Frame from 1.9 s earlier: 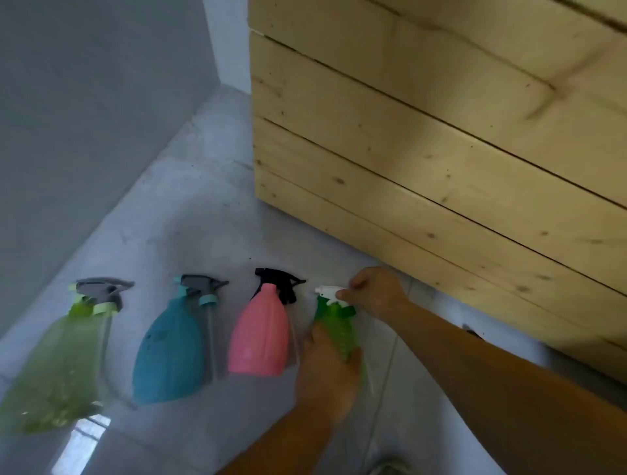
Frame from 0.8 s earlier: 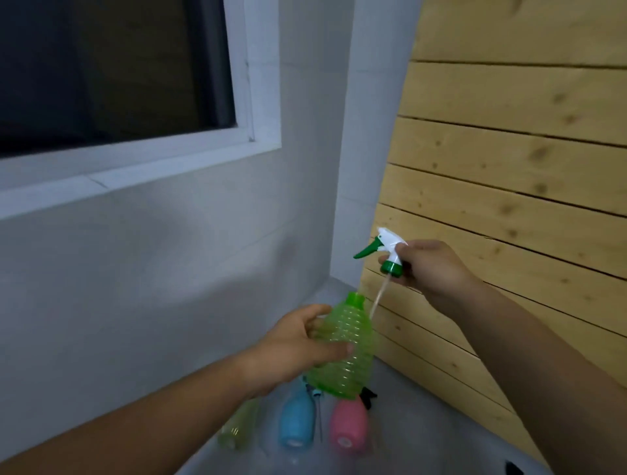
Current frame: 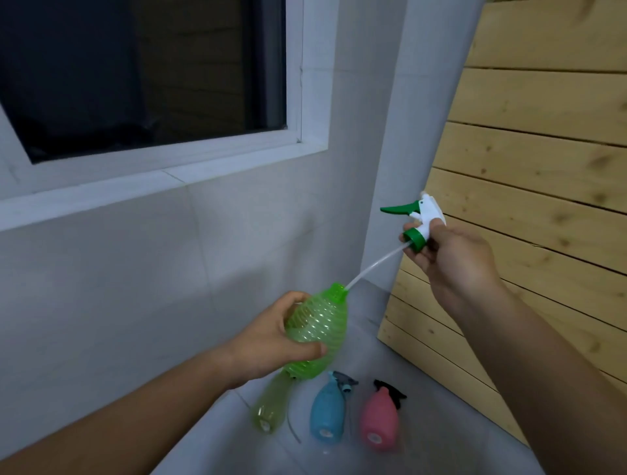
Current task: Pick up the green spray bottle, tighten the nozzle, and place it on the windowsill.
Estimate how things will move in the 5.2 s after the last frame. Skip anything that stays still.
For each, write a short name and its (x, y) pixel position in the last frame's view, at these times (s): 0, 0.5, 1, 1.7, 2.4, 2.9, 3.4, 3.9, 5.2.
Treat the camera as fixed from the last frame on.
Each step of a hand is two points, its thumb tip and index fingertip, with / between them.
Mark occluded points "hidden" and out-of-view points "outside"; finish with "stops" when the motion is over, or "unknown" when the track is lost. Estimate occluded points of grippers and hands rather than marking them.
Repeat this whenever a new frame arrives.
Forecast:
green ribbed bottle: (316, 331) (335, 338) (340, 348) (338, 342) (343, 332) (337, 323) (312, 266) (288, 125) (271, 129)
white and green spray nozzle: (424, 215) (366, 255) (366, 264) (370, 258) (366, 248) (360, 244) (299, 186) (278, 49) (263, 70)
left hand: (321, 350)/(318, 311) (344, 352)/(347, 318) (352, 354)/(357, 323) (350, 348)/(356, 315) (353, 340)/(358, 304) (351, 335)/(351, 300) (305, 253)/(315, 242) (287, 122)/(280, 110) (262, 118)/(246, 116)
right hand: (432, 222)/(419, 221) (365, 270)/(361, 263) (358, 287)/(357, 273) (355, 285)/(351, 265) (366, 278)/(352, 266) (354, 269)/(349, 266) (329, 272)/(330, 247) (297, 126)/(304, 111) (298, 137)/(309, 129)

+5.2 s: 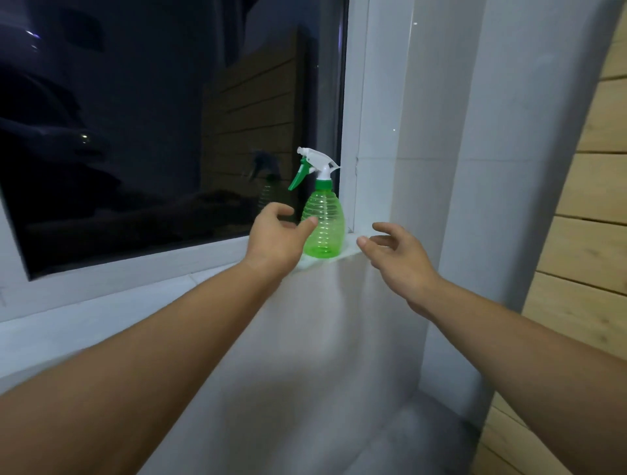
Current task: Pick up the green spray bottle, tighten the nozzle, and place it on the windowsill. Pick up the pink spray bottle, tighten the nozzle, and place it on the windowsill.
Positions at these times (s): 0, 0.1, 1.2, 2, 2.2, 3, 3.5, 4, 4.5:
left hand: (316, 216)/(295, 212) (336, 234)/(323, 234) outside outside outside outside outside outside outside
right hand: (359, 238)/(371, 227) (383, 264)/(387, 258) outside outside outside outside outside outside outside

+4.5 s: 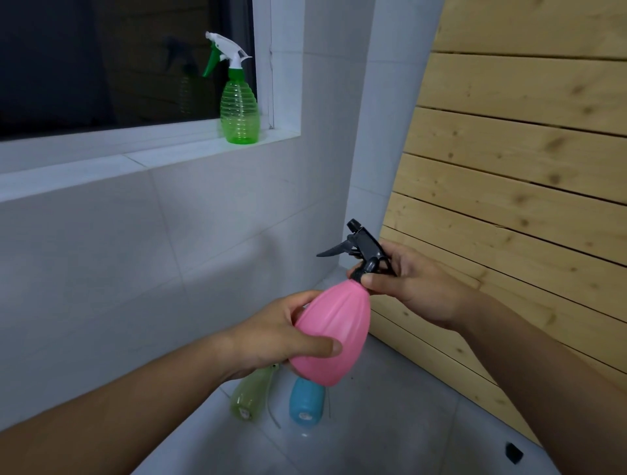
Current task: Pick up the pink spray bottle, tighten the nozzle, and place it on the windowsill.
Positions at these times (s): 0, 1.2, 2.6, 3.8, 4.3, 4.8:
pink bottle: (331, 333) (336, 328) (332, 325) (244, 183) (204, 121) (199, 125)
black spray nozzle: (364, 248) (355, 245) (344, 233) (200, 71) (169, 26) (167, 38)
left hand: (337, 352)/(343, 298) (360, 320)/(333, 304) (348, 312)/(339, 288) (224, 143)/(221, 147) (194, 101)/(177, 92) (191, 108)/(172, 94)
right hand: (361, 281)/(350, 255) (350, 267)/(347, 267) (349, 256)/(335, 258) (245, 189)/(253, 162) (202, 124)/(211, 85) (196, 132)/(210, 98)

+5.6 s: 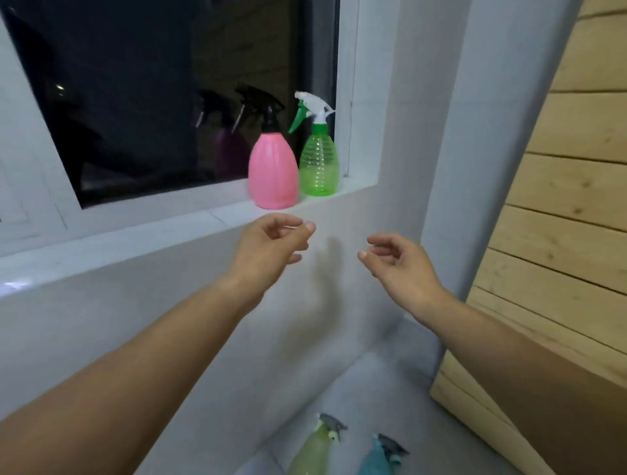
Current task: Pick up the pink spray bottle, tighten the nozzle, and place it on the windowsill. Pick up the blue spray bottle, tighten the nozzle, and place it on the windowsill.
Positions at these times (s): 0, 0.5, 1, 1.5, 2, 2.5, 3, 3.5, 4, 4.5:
blue bottle: (375, 462) (375, 462) outside outside (398, 406) outside (412, 473) (428, 469) (431, 464) (448, 456)
grey and blue spray nozzle: (391, 447) (391, 447) (389, 444) (401, 435) (456, 357) (593, 298) (581, 296) (483, 334) (486, 329) (478, 332)
left hand: (311, 228)/(304, 228) (380, 449)/(356, 444) outside/(365, 473) (394, 472)/(373, 463) (420, 423)/(390, 377) outside/(410, 420) outside/(410, 419) outside/(429, 408) (440, 449)/(437, 405) outside/(433, 423)
right hand: (359, 255)/(365, 246) (408, 437)/(413, 441) (385, 446)/(400, 446) (397, 442)/(405, 450) (455, 365)/(463, 374) (585, 304)/(576, 307) (577, 301)/(569, 300) (481, 346)/(470, 339) (474, 372)/(456, 326) (467, 355)/(460, 338)

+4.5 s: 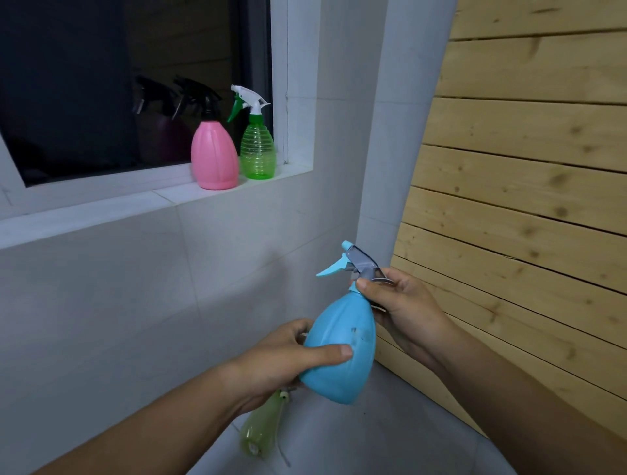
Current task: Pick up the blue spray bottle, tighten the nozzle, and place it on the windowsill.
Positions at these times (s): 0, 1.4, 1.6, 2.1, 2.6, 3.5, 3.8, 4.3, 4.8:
blue bottle: (340, 348) (340, 353) (345, 344) (340, 346) (326, 331) (168, 171) (167, 170) (169, 169) (162, 167)
grey and blue spray nozzle: (360, 263) (343, 261) (348, 252) (344, 248) (329, 237) (122, 80) (127, 87) (131, 88) (131, 89)
left hand: (353, 356)/(338, 337) (351, 347)/(346, 329) (365, 342)/(340, 318) (352, 343)/(344, 311) (338, 329)/(327, 298) (149, 154)/(148, 152) (149, 153)/(138, 150) (152, 156)/(129, 150) (196, 205)/(183, 206)
right hand: (356, 282)/(353, 273) (348, 280)/(346, 270) (353, 272)/(350, 261) (354, 269)/(334, 277) (345, 270)/(331, 272) (156, 164)/(175, 134) (156, 168)/(171, 145) (160, 169)/(185, 141) (215, 214)/(226, 206)

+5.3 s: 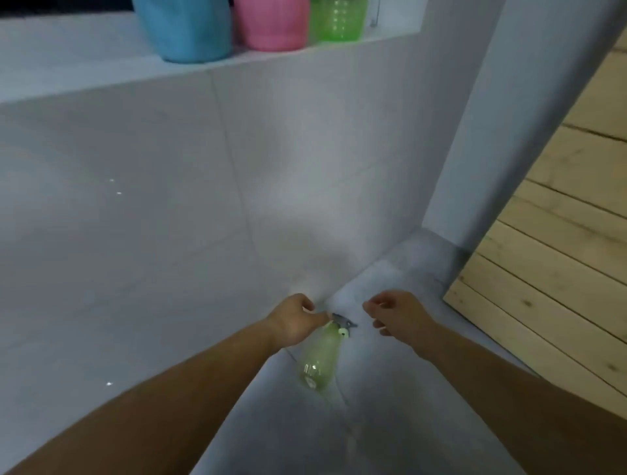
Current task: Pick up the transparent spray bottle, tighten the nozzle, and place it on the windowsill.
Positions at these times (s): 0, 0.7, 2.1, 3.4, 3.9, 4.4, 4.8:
transparent yellow-green bottle: (321, 357) (321, 356) (391, 383) (434, 398) (435, 396) (440, 408) (439, 398)
grey and pale green spray nozzle: (342, 323) (339, 319) outside (529, 232) (531, 226) (525, 240) (538, 237)
left hand: (332, 313)/(314, 312) (332, 352)/(311, 355) (418, 413)/(382, 352) (464, 421)/(432, 359) (472, 406)/(440, 358) (477, 417)/(441, 378) (472, 410)/(438, 369)
right hand: (364, 303)/(368, 309) (335, 324)/(348, 329) outside (510, 263)/(496, 242) (500, 268)/(490, 233) (481, 271)/(472, 248) (481, 263)/(476, 257)

